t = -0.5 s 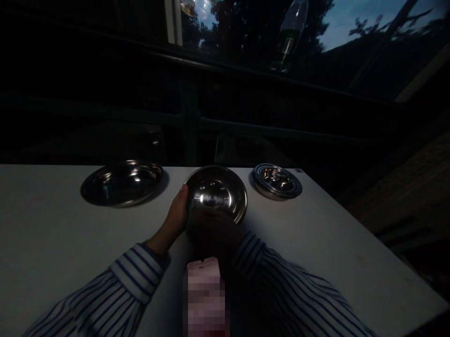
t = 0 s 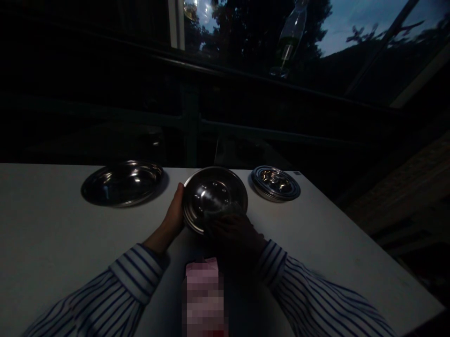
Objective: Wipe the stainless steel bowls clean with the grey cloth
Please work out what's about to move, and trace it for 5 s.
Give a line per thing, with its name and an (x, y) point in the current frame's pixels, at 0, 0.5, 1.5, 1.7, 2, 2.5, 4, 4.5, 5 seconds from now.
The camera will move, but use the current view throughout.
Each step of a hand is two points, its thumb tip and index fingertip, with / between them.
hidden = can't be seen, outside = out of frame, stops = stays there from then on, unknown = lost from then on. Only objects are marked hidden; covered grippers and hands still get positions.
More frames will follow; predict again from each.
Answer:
grey cloth: (222, 216) (199, 217) (223, 215) (220, 216) (216, 217) (220, 215) (196, 219) (215, 217) (194, 216)
left hand: (183, 182)/(202, 186) (183, 186)/(196, 185) (186, 185)/(198, 184) (185, 185)/(196, 184) (186, 183)/(198, 184) (186, 184)/(197, 184) (183, 185)/(194, 186) (181, 181)/(198, 185) (181, 184)/(193, 185)
right hand: (216, 238)/(208, 226) (195, 234)/(188, 218) (218, 239)/(209, 225) unknown

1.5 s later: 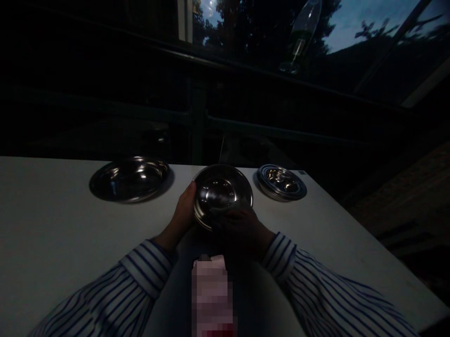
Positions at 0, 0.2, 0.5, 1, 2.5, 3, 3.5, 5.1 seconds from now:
grey cloth: (229, 213) (226, 214) (221, 215) (225, 214) (202, 217) (220, 215) (200, 214) (216, 219)

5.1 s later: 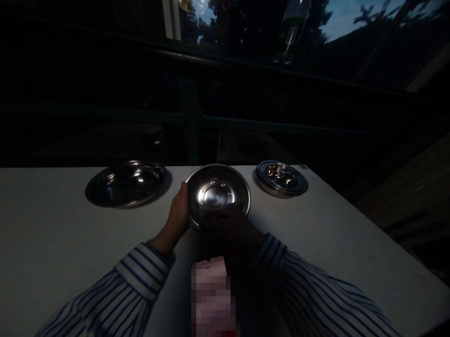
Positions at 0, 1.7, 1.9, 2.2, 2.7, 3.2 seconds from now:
grey cloth: (214, 219) (226, 216) (215, 218) (219, 217) (199, 218) (196, 218)
right hand: (206, 233)/(202, 226) (221, 237)/(218, 229) (209, 237)/(202, 223) (213, 236)/(205, 222) (194, 234)/(193, 221) (192, 233)/(191, 221)

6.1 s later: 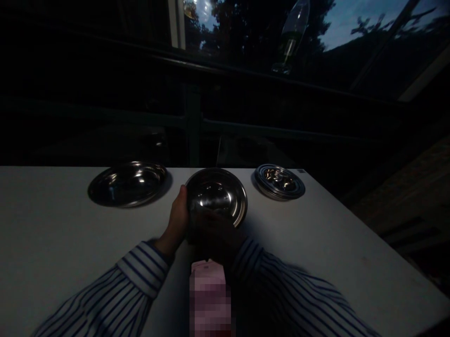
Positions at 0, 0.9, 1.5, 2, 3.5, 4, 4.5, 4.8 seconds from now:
grey cloth: (199, 220) (234, 212) (230, 212) (226, 212) (203, 221) (208, 221) (223, 215) (205, 220)
left hand: (183, 185)/(196, 189) (182, 184)/(197, 187) (182, 183)/(196, 187) (181, 182)/(196, 187) (182, 183)/(198, 185) (185, 183)/(199, 186) (178, 179)/(202, 183) (183, 181)/(207, 182)
right hand: (194, 234)/(188, 226) (223, 238)/(215, 225) (222, 236)/(215, 225) (217, 234)/(209, 223) (198, 235)/(192, 222) (203, 233)/(196, 221) (223, 234)/(215, 227) (203, 228)/(197, 219)

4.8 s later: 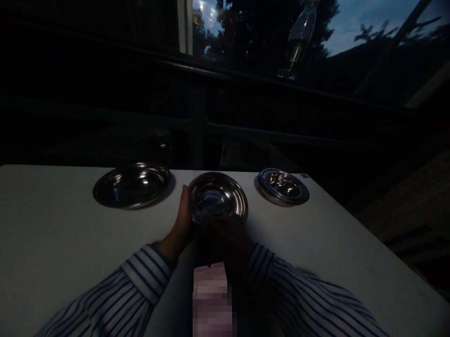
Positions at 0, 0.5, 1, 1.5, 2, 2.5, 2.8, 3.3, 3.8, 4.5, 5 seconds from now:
deep stainless steel bowl: (218, 203) (220, 207) (218, 208) (218, 209) (218, 207) (217, 209) (227, 215) (226, 219) (225, 218) (218, 220) (219, 221)
grey cloth: (208, 224) (231, 217) (235, 216) (225, 220) (202, 221) (213, 223) (224, 228) (219, 221) (219, 211) (212, 210) (218, 198)
left hand: (187, 184)/(211, 186) (191, 185)/(208, 188) (189, 185)/(207, 187) (189, 185)/(207, 187) (186, 186)/(207, 188) (185, 187)/(209, 194) (191, 191)/(205, 206) (198, 223)/(205, 207) (198, 204)/(209, 204) (191, 204)/(200, 204) (191, 203)/(202, 203)
right hand: (206, 232)/(200, 223) (226, 242)/(218, 230) (228, 242)/(220, 232) (221, 245)/(212, 233) (197, 241)/(190, 233) (212, 238)/(198, 232) (222, 240)/(214, 240) (220, 234)/(210, 230) (220, 227)/(211, 216) (211, 231)/(207, 226) (224, 205)/(213, 187)

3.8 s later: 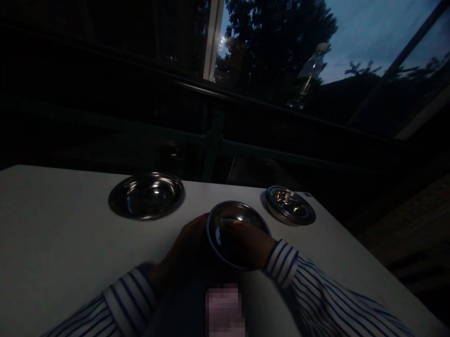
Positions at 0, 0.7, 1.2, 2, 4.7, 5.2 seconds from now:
deep stainless steel bowl: (239, 235) (230, 237) (231, 237) (234, 240) (225, 232) (226, 232)
grey cloth: (229, 227) (221, 225) (230, 213) (230, 224) (212, 220) (211, 220)
left hand: (213, 219)/(222, 219) (205, 218)/(212, 218) (205, 217)/(214, 217) (206, 217)/(216, 216) (196, 215)/(206, 217) (195, 216)/(205, 214)
right hand: (230, 243)/(220, 230) (220, 247)/(215, 242) (236, 221)/(226, 201) (236, 234)/(225, 226) (215, 234)/(208, 233) (216, 227)/(206, 227)

